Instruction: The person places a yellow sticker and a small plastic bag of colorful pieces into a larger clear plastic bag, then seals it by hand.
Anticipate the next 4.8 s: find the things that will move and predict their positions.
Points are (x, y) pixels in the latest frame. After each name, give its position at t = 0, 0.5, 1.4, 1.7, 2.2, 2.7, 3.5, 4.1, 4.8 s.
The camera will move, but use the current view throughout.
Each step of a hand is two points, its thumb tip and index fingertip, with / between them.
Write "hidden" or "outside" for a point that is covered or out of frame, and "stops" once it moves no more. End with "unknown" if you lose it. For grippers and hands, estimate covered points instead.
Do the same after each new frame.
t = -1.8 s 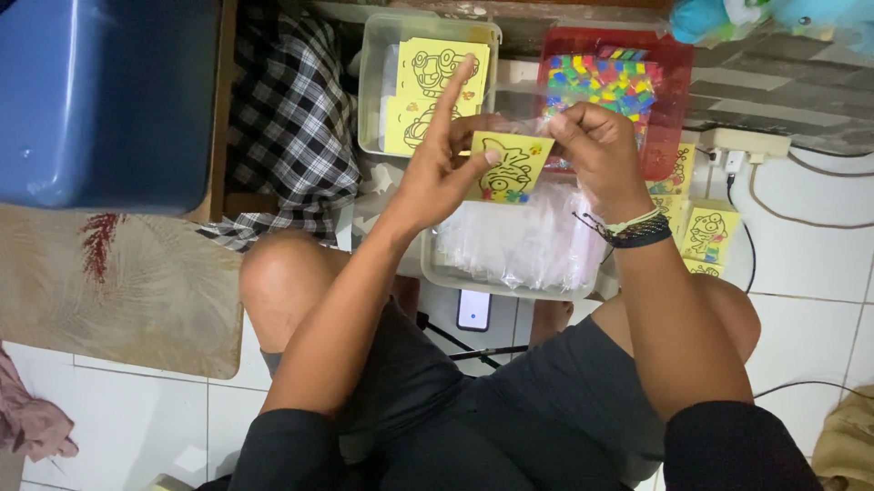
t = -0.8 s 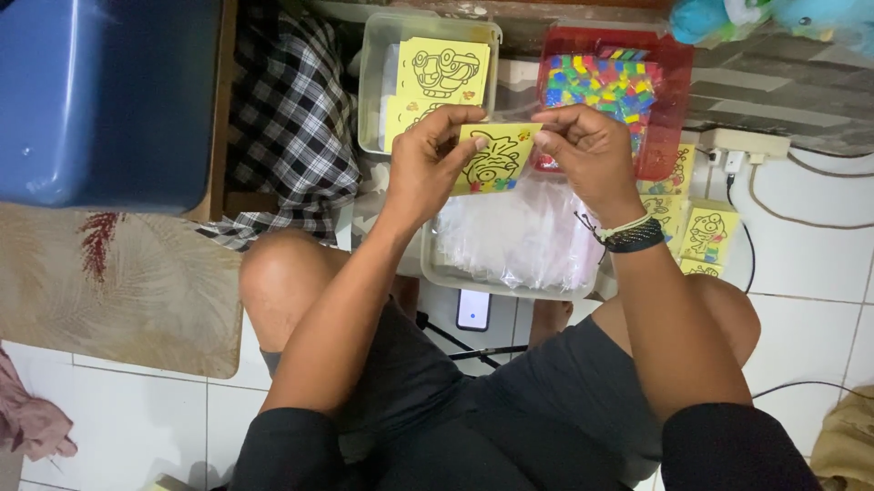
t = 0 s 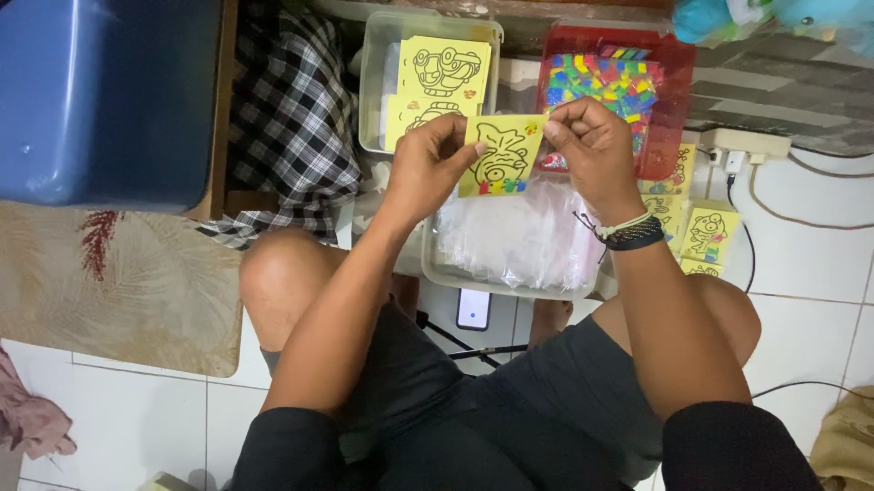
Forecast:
bagged yellow fish sticker with colorful pieces: (500, 155) (502, 141) (787, 202) (712, 303) (672, 296) (667, 286) hidden hidden hidden
clear plastic bag: hidden hidden hidden hidden hidden hidden (482, 187) (501, 189) (515, 183)
left hand: (479, 150)/(475, 144) (473, 139)/(471, 133) (465, 234)/(479, 197) (466, 243)/(488, 204) (465, 237)/(488, 209) (462, 236)/(475, 212) (468, 189)/(467, 172) (478, 189)/(487, 185) (509, 209)/(507, 150)
right hand: (549, 125)/(552, 118) (533, 139)/(541, 123) (834, 200)/(847, 215) (718, 319)/(729, 316) (688, 304)/(694, 302) (688, 298)/(710, 293) (802, 149)/(827, 120) (532, 180)/(528, 178) (541, 175)/(538, 173)

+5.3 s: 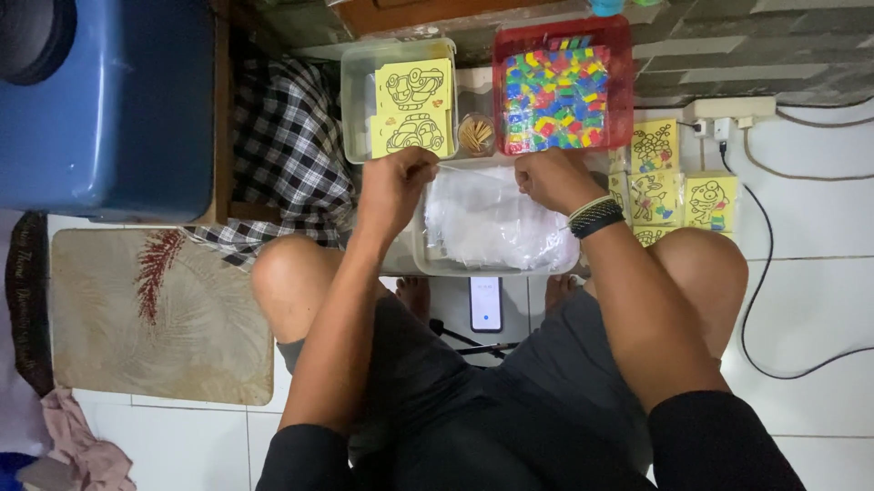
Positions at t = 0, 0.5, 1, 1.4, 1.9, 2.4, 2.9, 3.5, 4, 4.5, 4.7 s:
clear plastic bag: (477, 184) (447, 156) (465, 180) (475, 174) (472, 174) (476, 171) (470, 169) (482, 200) (472, 231) (454, 205) (452, 191)
left hand: (433, 173)/(437, 163) (386, 130)/(385, 123) (449, 186)/(437, 136) (459, 186)/(467, 174) (458, 181)/(456, 173) (459, 186)/(460, 181) (458, 188)/(463, 178) (477, 214)/(489, 208) (451, 246)/(460, 249) (438, 233)/(441, 232) (435, 222)/(441, 214)
right hand: (524, 189)/(526, 189) (500, 179)/(501, 129) (486, 165)/(488, 162) (489, 155)/(489, 140) (470, 181)/(473, 145) (490, 162)/(500, 133) (495, 204)/(486, 188) (471, 197)/(486, 197) (433, 119)/(426, 98) (422, 70)/(426, 70) (434, 64)/(432, 61)

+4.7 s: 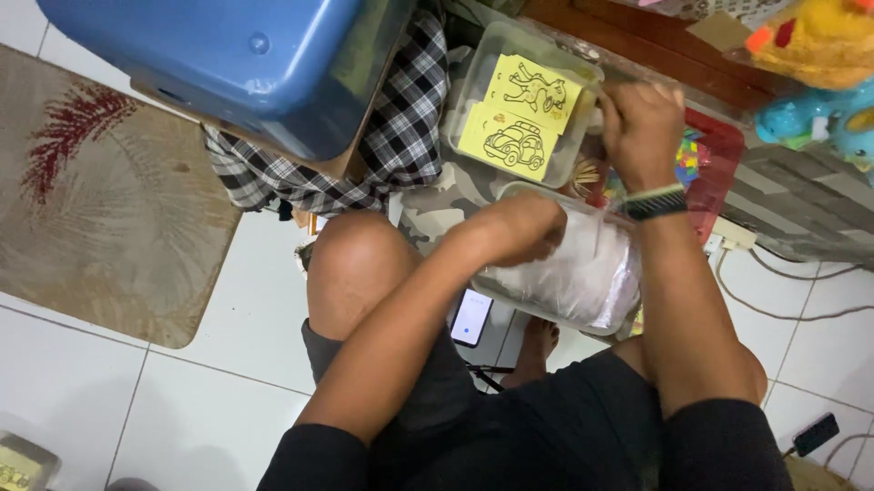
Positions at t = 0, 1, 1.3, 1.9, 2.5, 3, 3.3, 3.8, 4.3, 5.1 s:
clear plastic bag: (574, 232) (599, 199) (603, 200) (592, 210) (570, 226) (569, 202) (570, 201) (566, 198) (579, 203) (595, 219)
yellow car sticker: (576, 98) (714, 162) (697, 163) (639, 187) (580, 235) (575, 215) (575, 213) (570, 211) (584, 217) (595, 226)
small bag of colorful pieces: hidden hidden hidden hidden hidden hidden hidden (627, 201) (702, 200) (633, 199)
left hand: (541, 254)/(547, 247) (579, 214)/(583, 208) (586, 215)/(589, 211) (579, 212)/(580, 201) (578, 219)/(584, 208) (554, 206)/(556, 198) (555, 202)/(554, 197) (551, 200)/(552, 193) (563, 208)/(569, 198) (572, 222)/(577, 213)
right hand: (603, 98)/(604, 94) (715, 182)/(736, 173) (698, 184)/(722, 175) (662, 182)/(680, 166) (591, 223)/(597, 218) (666, 183)/(667, 176) (614, 217)/(631, 194) (638, 204)/(631, 198) (723, 187)/(728, 184) (637, 198)/(648, 178)

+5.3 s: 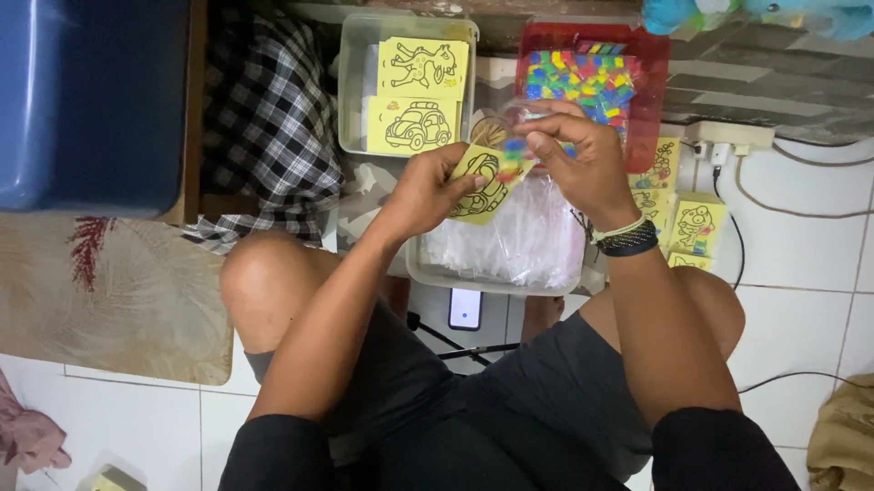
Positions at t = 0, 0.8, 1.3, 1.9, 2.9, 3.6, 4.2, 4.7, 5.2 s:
clear plastic bag: (492, 172) (432, 109) (427, 110) (440, 116) (445, 125) (478, 162) (482, 173) (483, 174) (479, 167)
yellow car sticker: (485, 183) (434, 120) (429, 119) (440, 127) (443, 137) (472, 173) (475, 182) (477, 185) (476, 177)
small bag of colorful pieces: (511, 158) (448, 113) (443, 111) (451, 122) (451, 130) (478, 172) (481, 182) (484, 185) (481, 175)
thin wooden stick: hidden hidden hidden (508, 124) (505, 137) (547, 99) (512, 139) (498, 158) hidden
left hand: (478, 184)/(481, 175) (428, 124)/(429, 114) (423, 121)/(424, 107) (433, 129)/(435, 114) (434, 135)/(435, 119) (461, 173)/(465, 165) (464, 183)/(468, 175) (468, 185)/(474, 175) (464, 175)/(471, 162)
right hand: (523, 141)/(518, 129) (492, 163)/(489, 153) (492, 155)/(497, 158) (523, 118)/(519, 107) (503, 129)/(509, 130) (577, 97)/(588, 88) (537, 129)/(539, 124) (507, 152)/(508, 148) (512, 148)/(509, 136)

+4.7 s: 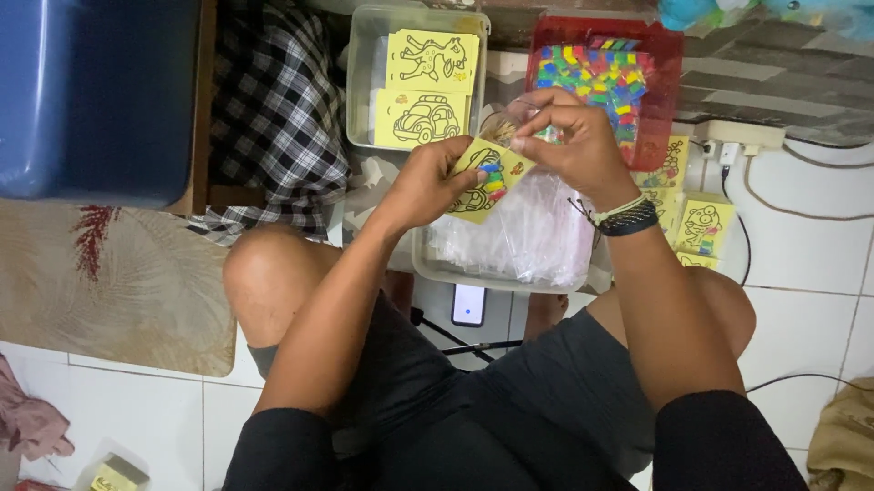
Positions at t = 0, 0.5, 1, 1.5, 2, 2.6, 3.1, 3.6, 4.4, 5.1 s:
clear plastic bag: (492, 169) (489, 162) (484, 149) (491, 147) (491, 154) (491, 156) (483, 152) (480, 152) (486, 142) (527, 120)
yellow car sticker: (486, 180) (485, 172) (483, 157) (491, 152) (490, 166) (489, 166) (483, 153) (480, 154) (486, 142) (527, 120)
small bag of colorful pieces: (493, 180) (490, 170) (493, 154) (491, 161) (486, 187) (488, 188) (476, 176) (476, 174) (485, 172) (544, 155)
left hand: (477, 180)/(483, 171) (473, 170)/(480, 157) (477, 159)/(483, 147) (475, 136)/(476, 117) (458, 126)/(448, 80) (475, 149)/(485, 129) (465, 134)/(470, 114) (461, 127)/(459, 120) (455, 130)/(449, 123) (477, 151)/(477, 123)
right hand: (517, 148)/(519, 143) (523, 143)/(520, 131) (529, 130)/(529, 119) (511, 140)/(516, 136) (534, 121)/(529, 146) (537, 119)/(532, 141) (509, 140)/(511, 112) (508, 136)/(516, 127) (518, 144)/(524, 132) (568, 115)/(573, 104)

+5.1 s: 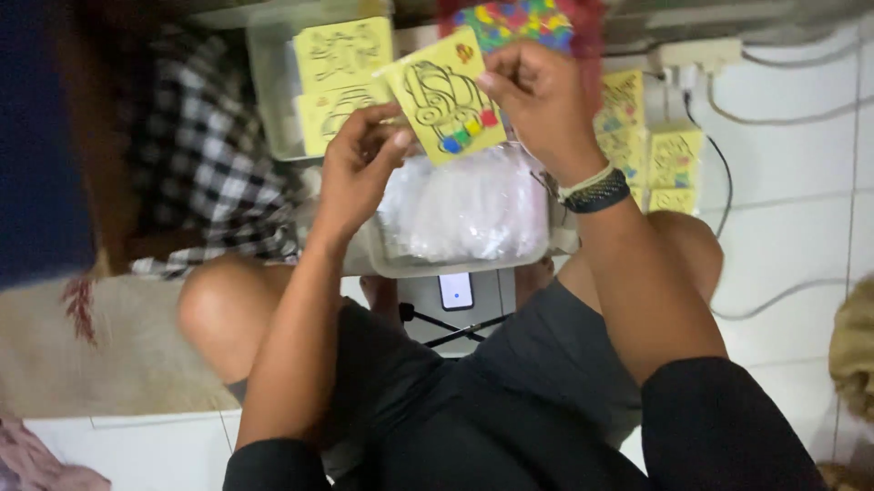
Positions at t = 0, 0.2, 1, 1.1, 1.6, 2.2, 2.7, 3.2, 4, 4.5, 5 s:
clear plastic bag: (444, 98) (524, 73) (648, 222) (637, 217) (664, 195) (664, 177) (666, 150) stops
yellow car sticker: (444, 98) (524, 73) (648, 222) (637, 217) (664, 195) (664, 177) (666, 150) stops
small bag of colorful pieces: (468, 131) (551, 114) (642, 240) (634, 235) (659, 214) (663, 195) (667, 169) stops
clear plastic bag: hidden hidden hidden hidden hidden hidden (423, 185) (444, 148) (439, 137) (427, 123) (446, 148)
left hand: (403, 141)/(398, 112) (423, 199)/(425, 159) (456, 217)/(463, 177) (454, 218)/(461, 180) (440, 228)/(455, 185) (432, 226)/(448, 191) (427, 196)/(425, 192) (411, 151)/(408, 153) (425, 171)/(413, 95) (380, 120)/(383, 86) (433, 166)/(435, 132)
right hand: (485, 83)/(486, 71) (575, 58)/(577, 49) (653, 226)/(657, 228) (640, 220)/(646, 218) (673, 201)/(669, 196) (680, 179)/(681, 176) (664, 230)/(666, 225) (624, 88)/(612, 91) (449, 153)/(448, 145) (470, 118)/(473, 104) (455, 121)/(457, 111)

